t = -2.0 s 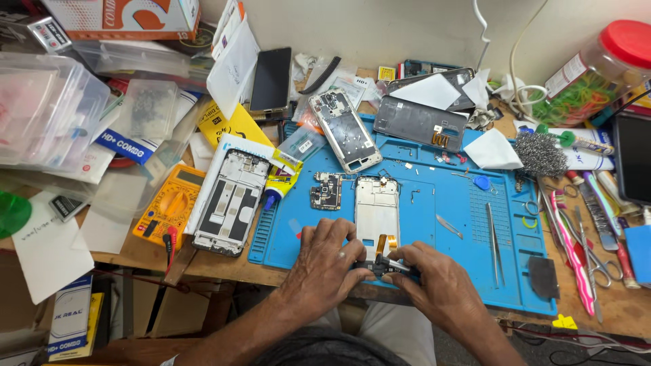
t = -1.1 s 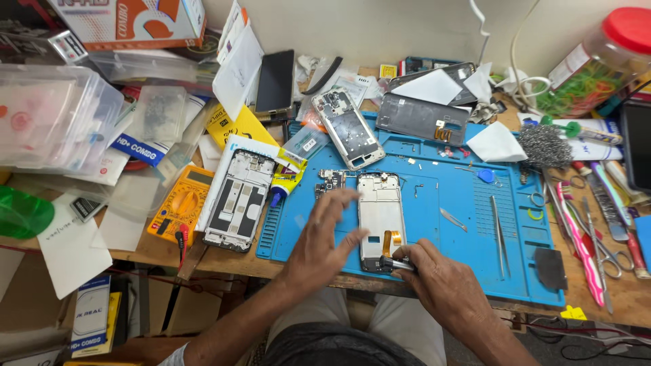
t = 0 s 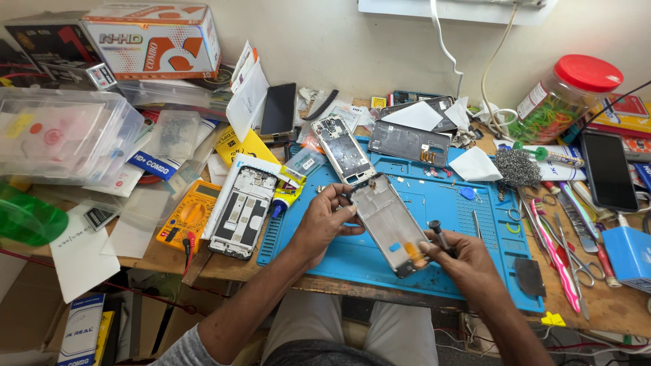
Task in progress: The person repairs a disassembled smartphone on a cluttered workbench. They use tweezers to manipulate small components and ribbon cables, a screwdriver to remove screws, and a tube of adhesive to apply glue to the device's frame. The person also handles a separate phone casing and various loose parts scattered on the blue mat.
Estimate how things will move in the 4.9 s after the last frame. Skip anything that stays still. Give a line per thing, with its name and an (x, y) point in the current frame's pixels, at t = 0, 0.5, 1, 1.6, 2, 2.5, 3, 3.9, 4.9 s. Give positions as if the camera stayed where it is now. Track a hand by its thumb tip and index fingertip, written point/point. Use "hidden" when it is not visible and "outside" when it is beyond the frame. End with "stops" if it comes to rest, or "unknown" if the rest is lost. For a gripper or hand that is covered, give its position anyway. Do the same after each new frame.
silver phone frame with orange ribbon cable: (388, 225) (393, 255) (385, 252) stops
black and silver screwdriver: (442, 240) (437, 233) (480, 214) (450, 196) hidden hidden hidden (465, 208) (465, 208)
left hand: (357, 207)/(358, 194) (350, 247)/(348, 215) (298, 258)/(290, 244) (365, 312)/(343, 304) (334, 274)/(311, 275) (324, 250)/(310, 252) (389, 208)/(387, 208) (348, 290)/(349, 296) (341, 281)/(340, 267)
right hand: (427, 247)/(420, 239) (429, 249)/(424, 245) (475, 220)/(472, 202) (446, 205)/(445, 198) (426, 215)/(423, 208) (417, 205)/(421, 205) (411, 210)/(416, 214) (354, 326)/(367, 305) (391, 286)/(390, 274)

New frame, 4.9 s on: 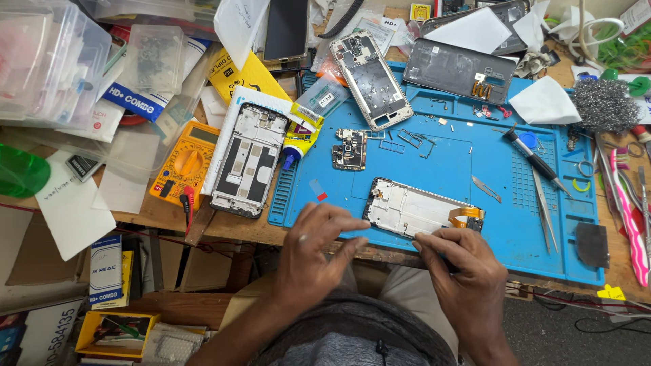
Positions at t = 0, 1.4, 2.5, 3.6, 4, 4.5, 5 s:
small thin black flex strip: hidden (404, 231) (404, 234) (402, 232) (401, 232) (428, 199) (456, 167)
left hand: (365, 243)/(364, 228) (377, 237)/(394, 224) (380, 237)/(391, 218) (376, 234)/(393, 224) (380, 232)/(394, 221) (378, 229)/(391, 182) (294, 134)/(305, 116)
right hand: (422, 247)/(423, 234) (411, 247)/(414, 236) (410, 246)/(413, 235) (410, 242)/(413, 231) (411, 244)/(413, 233) (508, 192)/(510, 179) (504, 171)/(508, 151)

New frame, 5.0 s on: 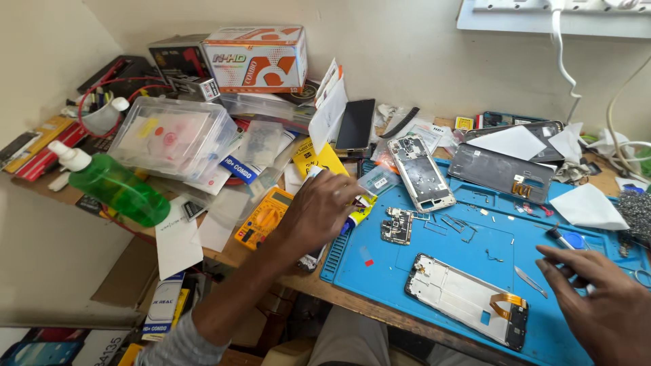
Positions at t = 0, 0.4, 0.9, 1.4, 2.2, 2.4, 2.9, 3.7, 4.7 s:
yellow glue tube: (360, 207) (358, 192) outside outside (496, 332) (481, 318) (474, 324) stops
blue glue tube cap: (346, 228) (354, 259) (367, 304) (381, 357) (372, 262) hidden hidden hidden hidden
left hand: (348, 207)/(359, 195) (359, 178)/(374, 174) (399, 354)/(409, 349) outside/(397, 350) (378, 276)/(373, 261) (401, 301)/(403, 248) (413, 306)/(420, 247) stops
right hand: (539, 268)/(542, 250) (584, 329)/(584, 313) outside/(419, 351) outside (486, 332)/(494, 310) (474, 318)/(477, 297) (470, 324)/(470, 303) (477, 331)/(468, 304) (471, 329)/(467, 306)

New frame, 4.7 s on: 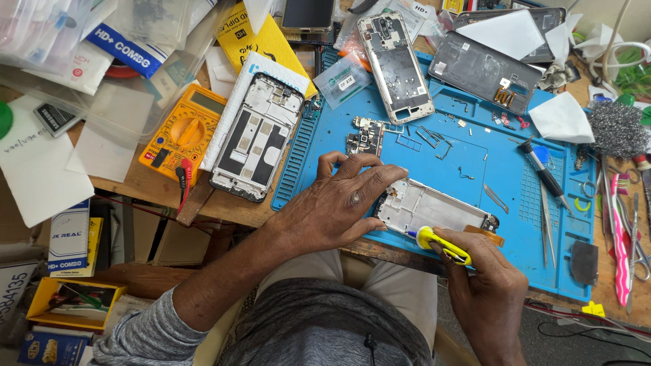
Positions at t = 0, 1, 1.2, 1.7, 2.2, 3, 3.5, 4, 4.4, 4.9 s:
silver phone frame with orange ribbon cable: (435, 215) (436, 217) (435, 217) (434, 217) (435, 217) (441, 214) (452, 207) stops
yellow glue tube: (444, 246) (447, 260) (446, 259) (445, 259) (456, 259) (491, 261) (484, 261) (477, 258) stops
left hand: (379, 234)/(402, 173) (381, 235)/(396, 176) (382, 235)/(396, 177) (380, 235)/(395, 177) (379, 235)/(393, 178) (384, 231)/(396, 179) (394, 222)/(397, 176) stops
right hand: (441, 251)/(442, 229) (438, 258)/(447, 243) (437, 257)/(446, 242) (437, 258)/(445, 242) (448, 257)/(457, 243) (477, 259)/(487, 246) (469, 252)/(485, 241) stops

